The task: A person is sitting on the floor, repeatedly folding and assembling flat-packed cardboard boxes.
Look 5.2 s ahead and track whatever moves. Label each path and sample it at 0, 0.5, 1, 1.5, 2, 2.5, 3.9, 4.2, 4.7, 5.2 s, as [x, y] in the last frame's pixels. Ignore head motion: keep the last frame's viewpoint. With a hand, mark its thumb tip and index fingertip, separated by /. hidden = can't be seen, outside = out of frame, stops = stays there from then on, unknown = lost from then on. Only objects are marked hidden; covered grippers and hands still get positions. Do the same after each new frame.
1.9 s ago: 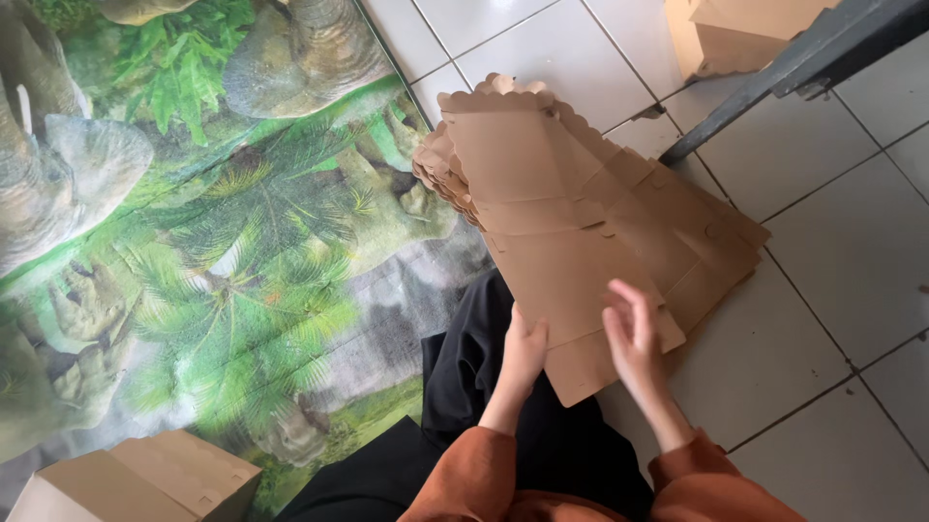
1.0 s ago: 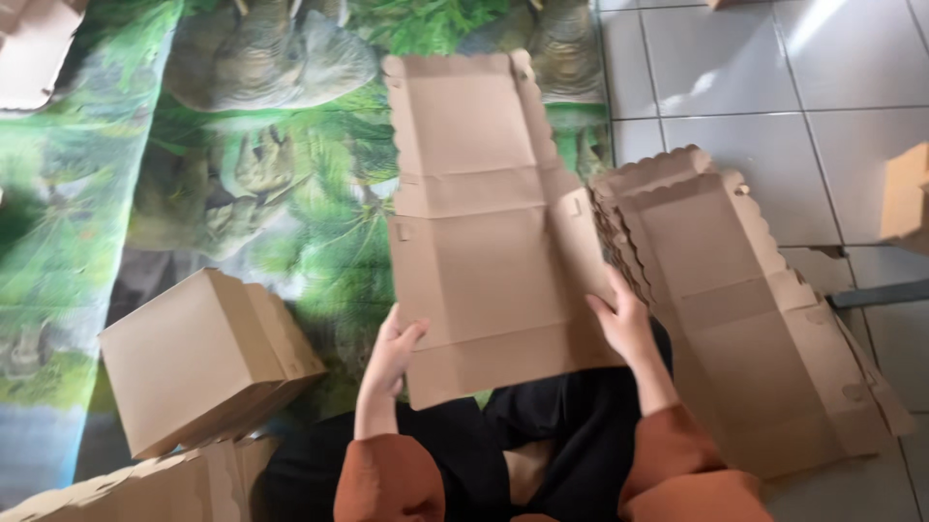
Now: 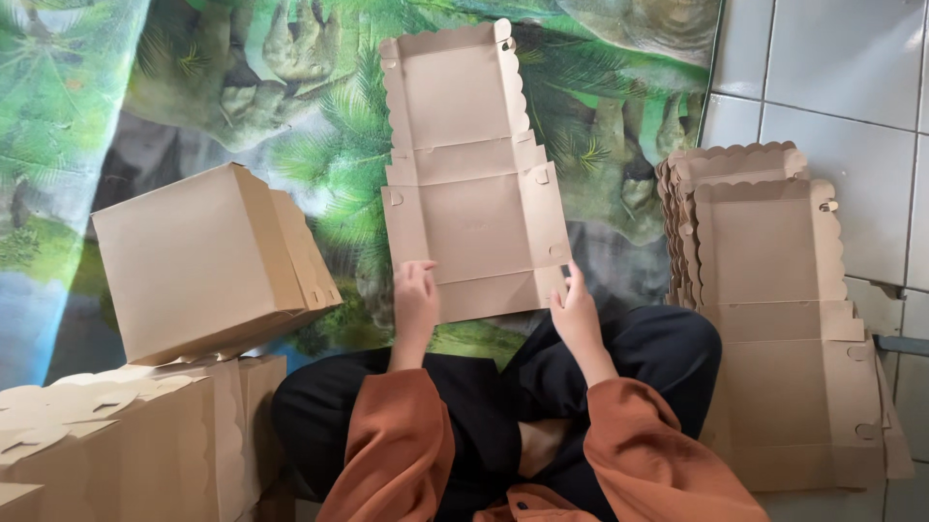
left hand: [427, 281]/[434, 269] [496, 307]/[513, 288] [497, 303]/[512, 281] [511, 302]/[513, 281] [459, 303]/[477, 291] [408, 322]/[400, 309] [459, 360]/[457, 332] [454, 364]/[456, 325] [454, 354]/[456, 321] [508, 373]/[521, 360]
right hand: [554, 295]/[573, 262] [521, 317]/[516, 288] [548, 309]/[532, 276] [543, 318]/[533, 308] [549, 322]/[534, 310] [550, 333]/[543, 290] [453, 321]/[444, 288] [454, 322]/[440, 281] [492, 348]/[468, 316] [533, 320]/[529, 273]

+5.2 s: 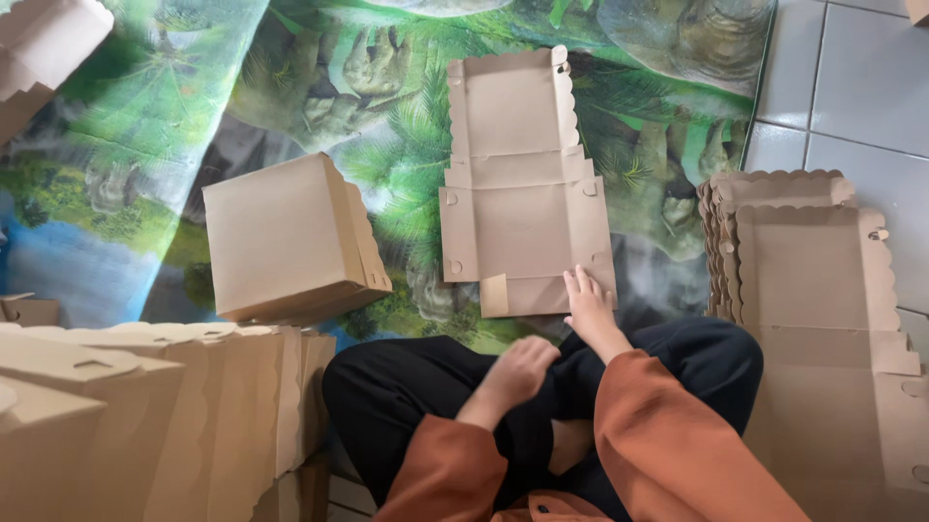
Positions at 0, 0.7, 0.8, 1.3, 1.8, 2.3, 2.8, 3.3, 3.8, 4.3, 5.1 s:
brown scalloped cardboard box blank: [517, 183] [521, 182] [521, 187] [517, 193] [525, 193] [523, 196] [527, 198] [529, 209] [528, 236] [528, 212] [521, 205]
left hand: [543, 364]/[557, 352] [529, 327]/[522, 279] [517, 319]/[507, 283] [512, 276]/[502, 275] [548, 323]/[542, 278] [544, 322]/[520, 285] [482, 305]/[468, 278] [533, 350]/[539, 344] [514, 337]/[512, 317] [517, 319]/[527, 292] [524, 280]/[536, 257]
right hand: [569, 321]/[567, 276] [564, 290]/[548, 282] [573, 282]/[551, 274] [573, 262]/[578, 262] [565, 264]/[564, 235] [578, 309]/[584, 258] [557, 298]/[565, 290] [575, 292]/[627, 265] [647, 256]/[676, 208] [564, 297]/[559, 294] [570, 287]/[549, 248]

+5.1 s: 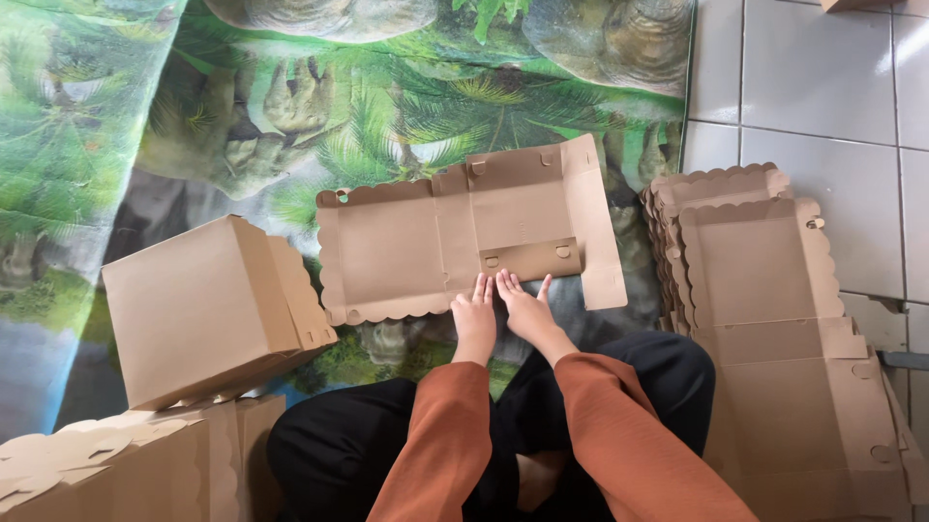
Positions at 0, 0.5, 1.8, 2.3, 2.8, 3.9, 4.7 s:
brown scalloped cardboard box blank: [467, 232] [466, 229] [499, 250] [498, 255] [501, 246] stops
left hand: [480, 308]/[491, 282] [475, 321]/[487, 282] [449, 345]/[456, 318] [444, 348]/[454, 320] [432, 343]/[436, 322] [430, 374]/[429, 338] [428, 353]/[425, 354]
right hand: [525, 313]/[500, 274] [576, 301]/[557, 266] [528, 349]/[512, 318] [532, 345]/[518, 304] [527, 345]/[511, 304] [488, 356]/[455, 323] [482, 357]/[491, 339]

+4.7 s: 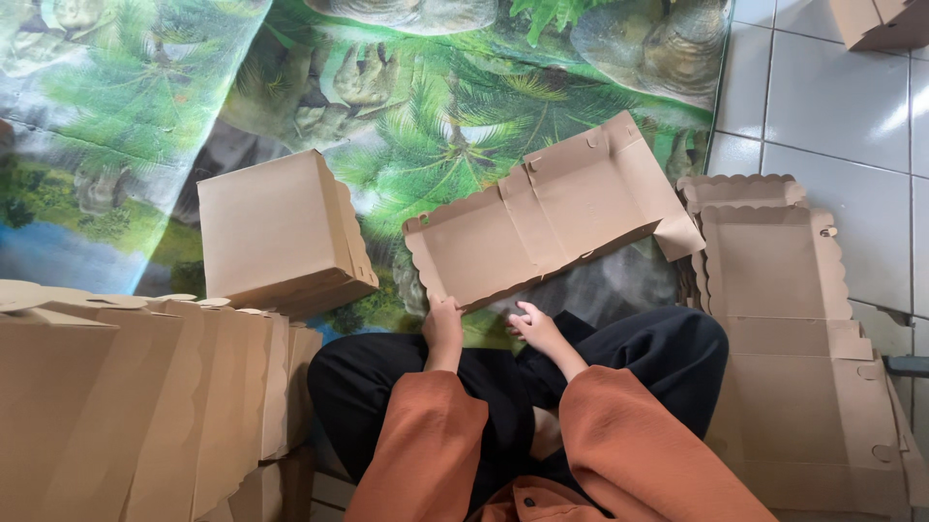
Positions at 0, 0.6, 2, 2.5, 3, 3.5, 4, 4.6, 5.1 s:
brown scalloped cardboard box blank: [537, 215] [501, 208] [492, 188] [488, 190] [492, 188] [491, 202] stops
left hand: [458, 309]/[455, 309] [528, 341]/[524, 324] [507, 346]/[503, 312] [445, 314]/[453, 301] [451, 316]/[453, 301] [491, 318]/[484, 312] [490, 313]/[481, 307] [489, 316]/[482, 313] [539, 332]/[531, 331]
right hand: [508, 317]/[516, 305] [526, 299]/[544, 268] [521, 333]/[520, 309] [521, 333]/[522, 310] [526, 325]/[526, 311] [560, 307]/[553, 300] [525, 343]/[501, 315] [563, 319]/[542, 296] [551, 289]/[597, 283]

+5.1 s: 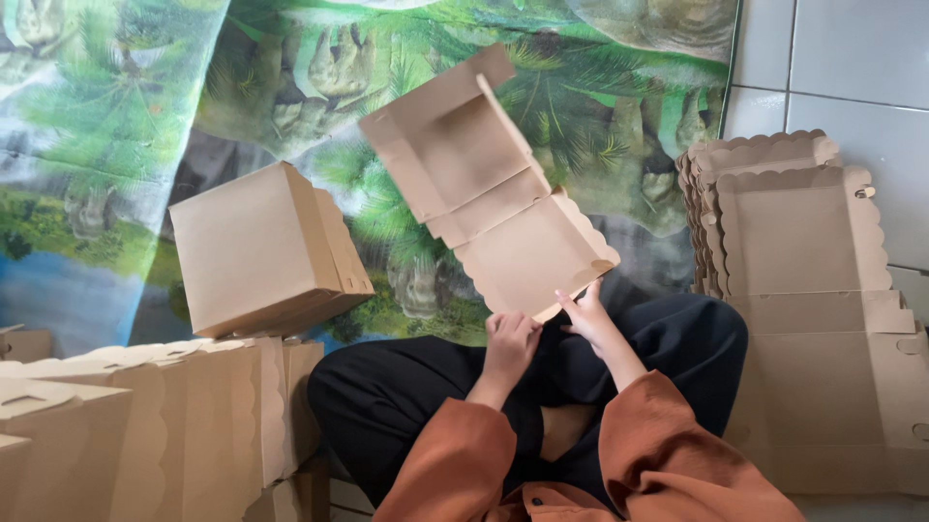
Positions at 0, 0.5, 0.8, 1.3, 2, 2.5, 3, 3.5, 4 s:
brown scalloped cardboard box blank: [486, 199] [530, 200] [553, 225] [513, 242] [507, 242] [508, 242] [506, 242] [510, 243] [511, 234]
left hand: [543, 330]/[535, 330] [502, 312]/[505, 291] [502, 308]/[512, 293] [507, 303]/[501, 287] [510, 317]/[500, 288] stops
right hand: [553, 287]/[603, 275] [682, 223]/[692, 183] [707, 226]/[714, 194] [603, 252]/[592, 244] [578, 304]/[561, 261] [578, 294]/[562, 261] [579, 279]/[580, 251] [618, 257]/[630, 232] [552, 336]/[550, 332]

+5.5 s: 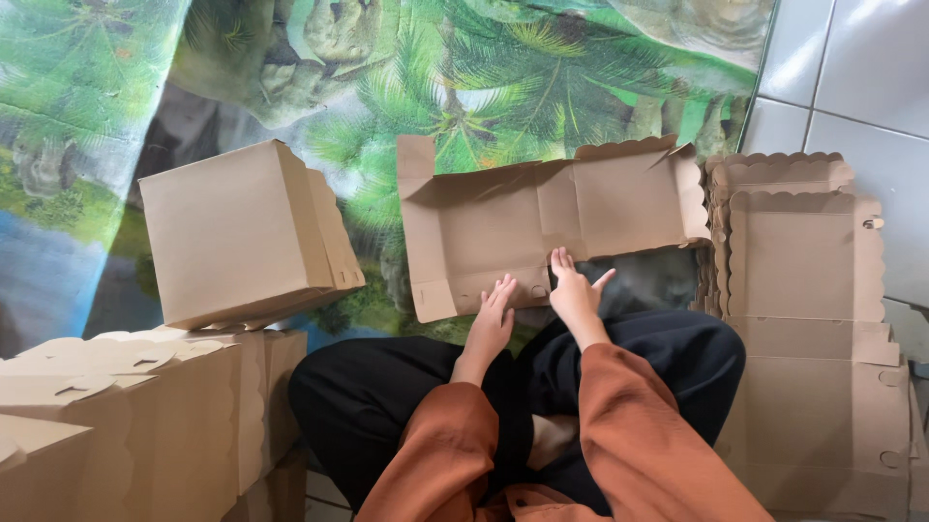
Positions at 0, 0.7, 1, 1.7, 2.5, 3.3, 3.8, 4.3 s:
brown scalloped cardboard box blank: [552, 220] [547, 209] [544, 209] [546, 206] [548, 207] [495, 204] [508, 189] [509, 198]
left hand: [511, 313]/[517, 281] [433, 297]/[432, 273] [434, 297]/[431, 268] [469, 301]/[470, 263] [457, 284]/[457, 256] [483, 311]/[480, 313] [501, 325]/[501, 317] [492, 297]/[465, 289]
right hand: [567, 291]/[553, 250] [503, 326]/[491, 305] [504, 298]/[482, 249] [510, 294]/[484, 255] [547, 272]/[544, 249] [484, 294]/[513, 256] [580, 252]/[589, 216] [476, 363]/[476, 330]

